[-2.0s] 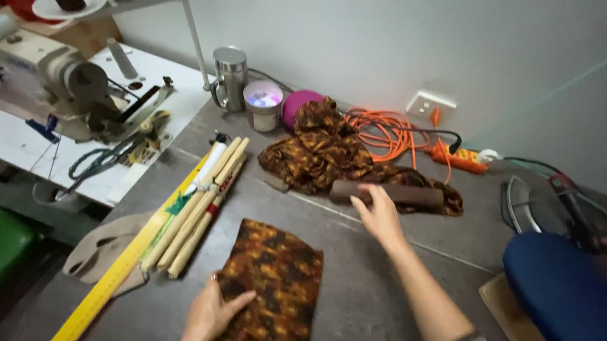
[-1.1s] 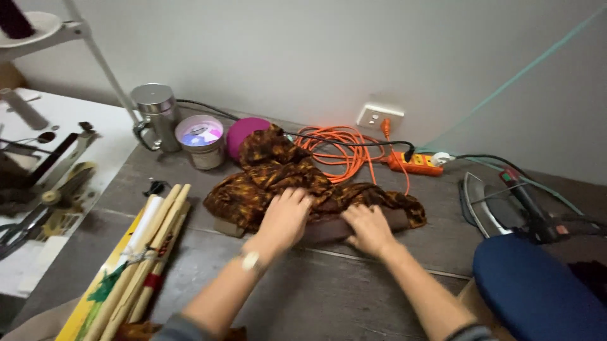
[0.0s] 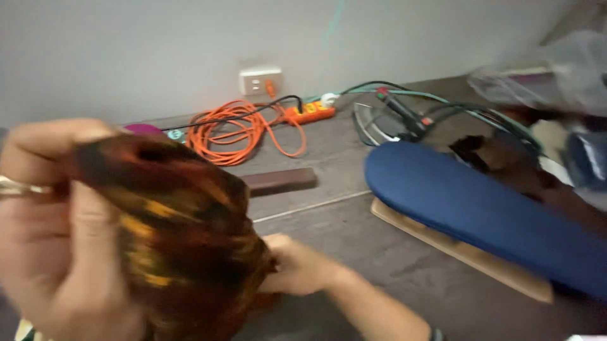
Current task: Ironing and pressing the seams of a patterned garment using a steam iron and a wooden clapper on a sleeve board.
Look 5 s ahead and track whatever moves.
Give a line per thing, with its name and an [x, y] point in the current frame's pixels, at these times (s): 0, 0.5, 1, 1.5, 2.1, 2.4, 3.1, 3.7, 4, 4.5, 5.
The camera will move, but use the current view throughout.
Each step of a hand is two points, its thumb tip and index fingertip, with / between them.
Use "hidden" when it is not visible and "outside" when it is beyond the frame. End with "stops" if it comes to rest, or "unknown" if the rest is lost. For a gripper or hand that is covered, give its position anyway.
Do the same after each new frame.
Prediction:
brown and orange patterned garment: [185, 242] [311, 248] [303, 258] [298, 271] [298, 271] [285, 277] outside outside outside outside outside
blue padded sleeve board: [488, 218] [488, 218] [489, 222] [505, 219] [486, 207] [508, 225] [356, 262] [348, 189] [368, 182] stops
left hand: [97, 146]/[114, 135] [282, 202]/[269, 199] [373, 267]/[360, 221] [330, 208]/[318, 183] [295, 183]/[301, 163] [369, 286]/[359, 267] outside outside/[394, 330] [433, 324]/[382, 260] [440, 312]/[430, 299] [478, 340]/[446, 282]
right hand: [246, 286]/[238, 278] [485, 182]/[482, 177] [482, 177]/[484, 192] [494, 242]/[456, 247] [485, 226]/[471, 217] [488, 241]/[476, 226] [383, 276]/[369, 267] [377, 182]/[365, 182] [405, 170]/[399, 157] [499, 279]/[490, 283] [568, 333]/outside

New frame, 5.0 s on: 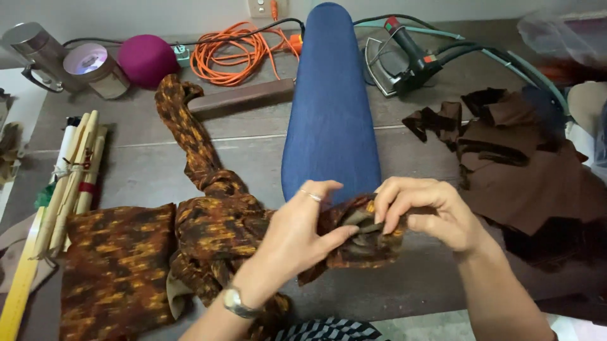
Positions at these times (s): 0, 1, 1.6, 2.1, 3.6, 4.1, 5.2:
brown and orange patterned garment: [242, 232] [261, 239] [259, 225] [253, 209] [246, 226] stops
wooden clapper: [243, 99] [243, 99] [243, 99] [243, 99] [243, 99] [243, 99] [226, 97]
steam iron: [400, 60] [400, 60] [400, 60] [400, 60] [406, 175] [327, 154] [343, 169]
left hand: [350, 233]/[340, 184] [295, 180]/[295, 175] [301, 164]/[305, 162] [309, 164]/[306, 163] [293, 160]/[278, 165] [228, 167]/[240, 179] [231, 117]/[212, 99]
right hand: [401, 223]/[387, 234] [369, 202]/[371, 204] [378, 184]/[377, 171] [413, 125]/[412, 123] [412, 164]/[415, 167] [310, 154]/[343, 149] [334, 173]/[357, 160]

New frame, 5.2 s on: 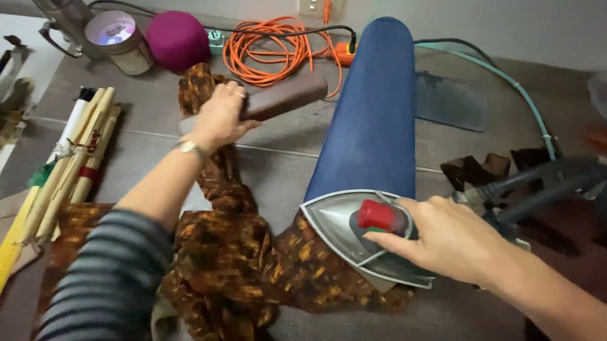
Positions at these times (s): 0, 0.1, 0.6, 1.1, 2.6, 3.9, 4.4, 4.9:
brown and orange patterned garment: [242, 251] [242, 251] [242, 251] [242, 251] [242, 251] [238, 273] [255, 277] [267, 279]
wooden clapper: [258, 104] [258, 102] [338, 219] [371, 231] [289, 150] [300, 149] stops
steam iron: [379, 235] [394, 243] [494, 277] [494, 253] [452, 227] [461, 230] stops
left hand: [259, 126]/[242, 102] [248, 128]/[230, 97] [322, 243]/[341, 194] [357, 250]/[369, 215] [299, 164]/[281, 146] [273, 266]/[282, 266] [269, 281]/[277, 270] [321, 219]/[299, 222]
right hand: [369, 239]/[396, 225] [388, 248]/[404, 239] [492, 253]/[511, 276] [481, 233]/[508, 256] [434, 203]/[443, 211] [375, 256]/[376, 253] [410, 269]/[409, 267] [406, 262]/[405, 259]

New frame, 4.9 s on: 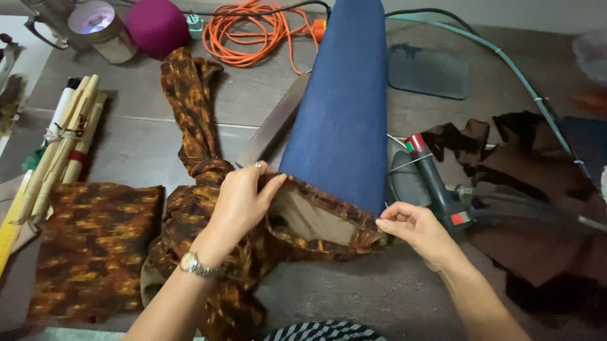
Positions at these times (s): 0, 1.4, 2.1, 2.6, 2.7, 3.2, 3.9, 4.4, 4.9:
brown and orange patterned garment: [242, 242] [245, 230] [237, 233] stops
wooden clapper: [275, 121] [275, 121] [275, 121] [275, 121] [275, 121] [275, 121] [280, 118] [271, 91] [356, 207]
steam iron: [424, 185] [431, 186] [393, 220] [315, 178] [334, 189] [372, 206] [398, 220] [466, 230] [434, 187]
left hand: [287, 180]/[268, 185] [270, 155]/[258, 177] [271, 161]/[262, 177] [211, 147]/[220, 152] [191, 155]/[200, 160] [154, 188]/[163, 192] [285, 138]/[268, 125] [265, 121]/[253, 88] [335, 220]/[363, 185]
right hand: [377, 222]/[377, 219] [423, 158]/[437, 182] [393, 218]/[421, 233] [299, 174]/[352, 169] [323, 187]/[370, 191] [375, 209]/[409, 216] [401, 228]/[431, 237] [464, 198]/[494, 242] [424, 163]/[439, 185]

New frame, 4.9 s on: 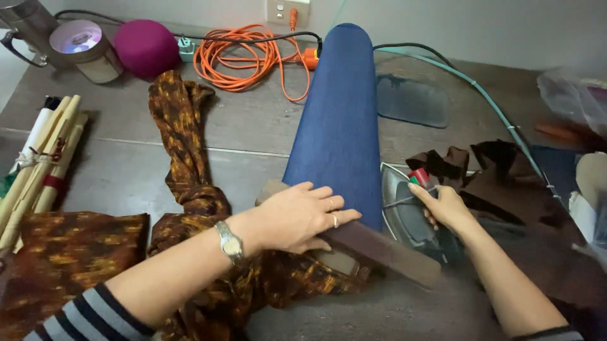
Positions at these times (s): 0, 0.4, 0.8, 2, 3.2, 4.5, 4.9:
brown and orange patterned garment: [232, 270] [232, 270] [232, 270] [232, 270] [219, 270] [232, 264] [229, 258]
wooden clapper: [349, 235] [356, 222] [365, 224] [257, 142] [254, 154] stops
left hand: [328, 249]/[356, 214] [348, 235]/[356, 203] [340, 239]/[367, 203] [262, 152]/[249, 133] outside [302, 243]/[269, 249] [287, 272]/[283, 275]
right hand: [410, 188]/[423, 209] [409, 183]/[418, 202] [408, 182]/[420, 204] [433, 168]/[434, 190] [383, 285]/[386, 276] [383, 259]/[378, 261] [403, 295]/[401, 301]

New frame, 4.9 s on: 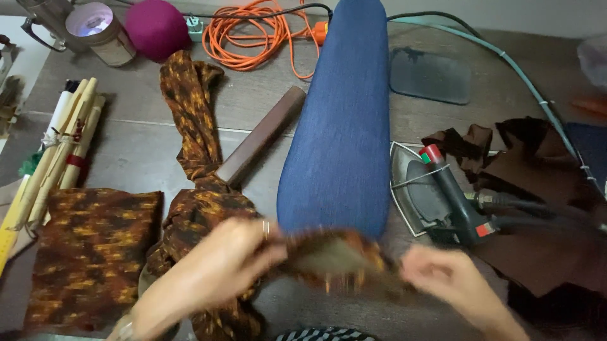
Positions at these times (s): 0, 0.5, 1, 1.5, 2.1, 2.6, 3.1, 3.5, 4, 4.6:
brown and orange patterned garment: [232, 237] [248, 243] [238, 242] [233, 245] [232, 242] [233, 244] [223, 243] stops
steam iron: [436, 194] [436, 194] [436, 194] [436, 194] [438, 198] [462, 202] [410, 225] [336, 200] [325, 201] [361, 210]
left hand: [287, 251]/[284, 254] [287, 192]/[285, 184] [306, 226]/[308, 215] [305, 222]/[282, 231] [291, 200]/[263, 221] [277, 196]/[263, 216] [280, 193]/[257, 213] [254, 172]/[254, 167] [176, 168]/[177, 173] [228, 173]/[216, 156]
right hand: [409, 279]/[407, 285] [404, 226]/[394, 224] [396, 237]/[388, 234] [394, 239]/[385, 235] [439, 168]/[443, 183] [469, 168]/[491, 213] [419, 233]/[424, 222] [324, 207]/[374, 201] [311, 210]/[356, 203] [363, 220]/[406, 216]

